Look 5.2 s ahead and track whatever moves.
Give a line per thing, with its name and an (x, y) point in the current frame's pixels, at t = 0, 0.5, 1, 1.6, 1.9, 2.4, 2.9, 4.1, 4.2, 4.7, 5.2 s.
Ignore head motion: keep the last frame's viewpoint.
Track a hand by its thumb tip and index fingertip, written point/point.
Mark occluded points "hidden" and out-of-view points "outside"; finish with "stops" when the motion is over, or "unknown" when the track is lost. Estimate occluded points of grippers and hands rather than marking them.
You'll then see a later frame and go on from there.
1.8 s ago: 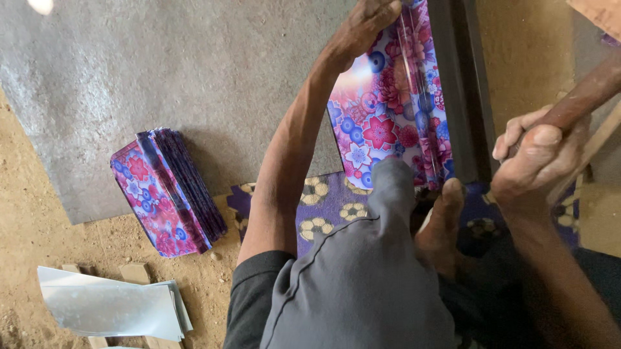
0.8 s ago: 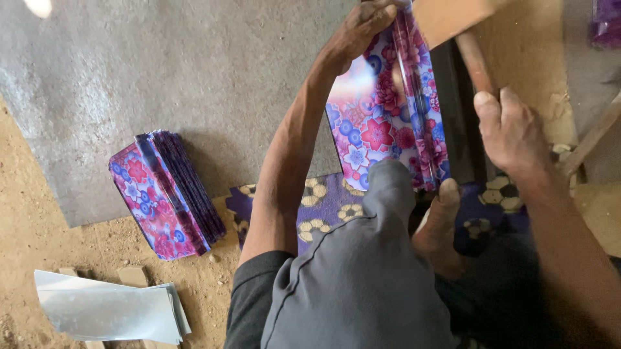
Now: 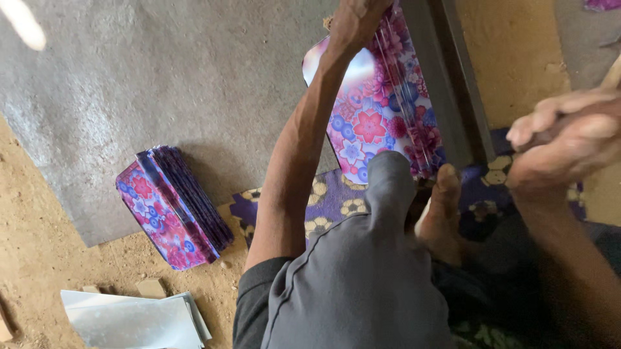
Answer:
floral-printed metal panel with white back: (375, 97) (375, 99) (375, 99) (367, 94) (367, 94) (369, 93) (369, 94) (368, 78) (359, 64) stops
wooden mallet: (592, 114) (493, 88) (564, 166) (608, 86) (601, 45) (563, 81) outside (505, 64) (574, 62) (608, 132) (539, 91)
right hand: (551, 96)/(525, 107) (508, 149)/(510, 159) (515, 196)/(526, 179) (585, 86)/(547, 92) (534, 85)/(509, 96) (569, 139)/(539, 151) (534, 90)/(504, 103) (499, 134)/(495, 141) (548, 132)/(530, 141) (560, 147)/(530, 143) (552, 153)/(532, 165)

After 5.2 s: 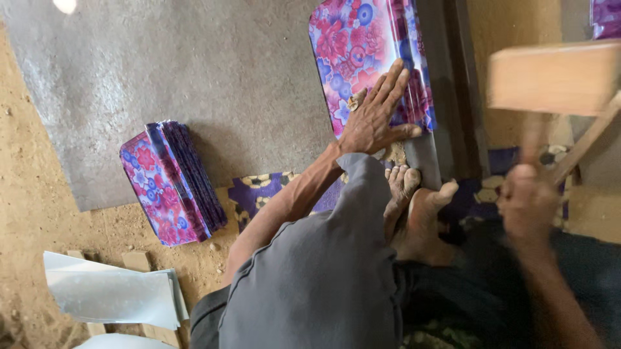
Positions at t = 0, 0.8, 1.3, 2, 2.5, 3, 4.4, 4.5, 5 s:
floral-printed metal panel with white back: (372, 64) (373, 65) (371, 64) (370, 64) (371, 61) (379, 66) (384, 121) stops
wooden mallet: (537, 116) (601, 135) (585, 182) (482, 19) outside outside (523, 103) stops
metal hammer with wooden handle: (587, 141) (587, 141) (587, 141) (587, 141) (587, 141) (587, 141) (578, 144) (528, 140) (516, 116)
left hand: (418, 137)/(405, 73) (421, 135)/(407, 71) (421, 85)/(406, 19) (419, 90)/(405, 24) (418, 87)/(404, 23) (430, 72)/(419, 40) (428, 67)/(408, 62) stops
right hand: (541, 175)/(522, 186) (539, 178)/(516, 187) (596, 161)/(557, 166) (546, 58)/(509, 84) (501, 9)/(482, 43) (520, 45)/(496, 70) (545, 188)/(554, 192) (527, 183)/(528, 194) (519, 152)/(516, 162)

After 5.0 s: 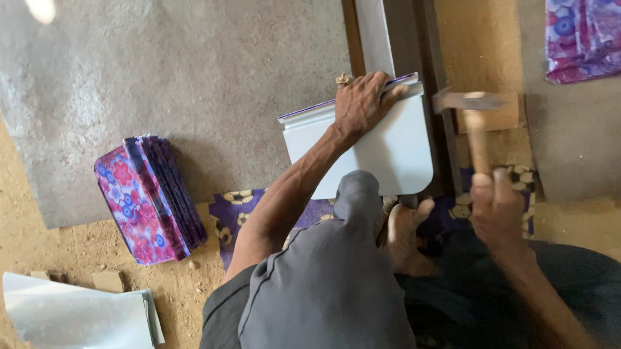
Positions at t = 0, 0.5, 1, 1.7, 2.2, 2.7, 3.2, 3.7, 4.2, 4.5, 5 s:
floral-printed metal panel with white back: (359, 143) (357, 143) (356, 146) (355, 145) (352, 146) (352, 147) (354, 148) (354, 148) (353, 147) (355, 42) (347, 74)
metal hammer with wooden handle: (477, 143) (451, 148) (444, 107) (510, 74) (503, 123) outside (482, 159) (588, 162) (547, 169) (518, 169) (466, 149)
left hand: (404, 91)/(383, 88) (403, 88)/(382, 88) (397, 82)/(379, 91) (398, 88)/(382, 90) (399, 87)/(381, 90) (399, 89)/(384, 91) (286, 69)/(252, 39) (232, 51)/(182, 29) (346, 101)/(337, 98) (325, 94)/(334, 94) (396, 143)/(390, 111)
right hand: (484, 173)/(482, 182) (466, 166)/(456, 183) (469, 136)/(456, 150) (499, 123)/(491, 134) (546, 133)/(570, 124) (542, 15)/(561, 12) (502, 174)/(500, 186) (563, 185)/(559, 193) (530, 185)/(514, 193) (502, 186)/(487, 194) (472, 176)/(462, 186)

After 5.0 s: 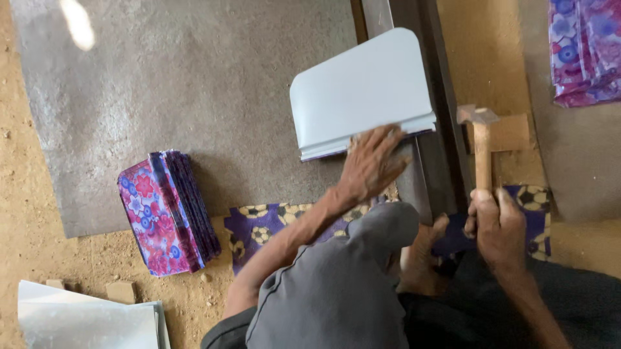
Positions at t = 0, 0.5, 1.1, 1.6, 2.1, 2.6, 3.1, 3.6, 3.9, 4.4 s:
metal hammer with wooden handle: (483, 160) (465, 143) (525, 64) (515, 137) (475, 163) (452, 172) (520, 160) (476, 176) (517, 101) (517, 147)
left hand: (408, 161)/(402, 130) (385, 137)/(410, 110) (392, 141)/(418, 113) (393, 153)/(416, 113) (388, 150)/(415, 113) (385, 141)/(414, 111) (406, 134)/(420, 105) (398, 135)/(419, 106) (393, 138)/(421, 109) (411, 148)/(422, 116)
right hand: (485, 193)/(475, 202) (467, 172)/(464, 172) (538, 98)/(554, 107) (517, 170)/(531, 185) (474, 193)/(458, 207) (461, 192)/(446, 211) (491, 183)/(474, 195) (482, 195)/(474, 214) (534, 130)/(543, 143) (530, 178)/(533, 192)

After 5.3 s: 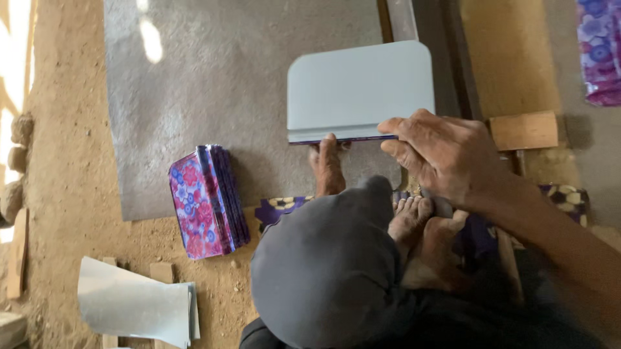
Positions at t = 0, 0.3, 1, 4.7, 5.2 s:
floral-printed metal panel with white back: (361, 93) (418, 59) (517, 140) hidden hidden
left hand: (330, 136)/(327, 132) (420, 114)/(395, 80) (495, 164)/(471, 98) (489, 168)/(500, 160) unknown
right hand: (383, 159)/(387, 130) (442, 130)/(449, 102) (567, 106)/(531, 109) unknown

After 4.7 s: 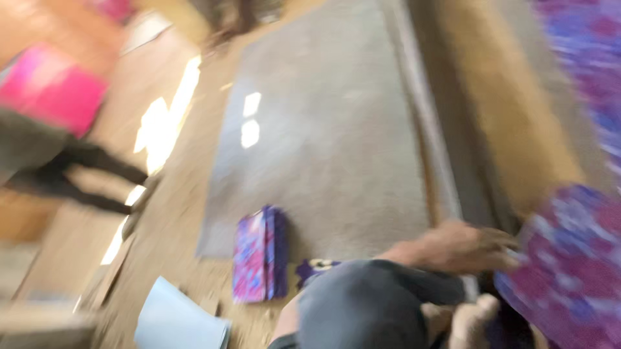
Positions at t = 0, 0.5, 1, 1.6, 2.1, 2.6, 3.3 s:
floral-printed metal panel with white back: hidden hidden (535, 258) outside outside hidden hidden
metal hammer with wooden handle: hidden hidden hidden (526, 306) (526, 306) (526, 306) (590, 250)

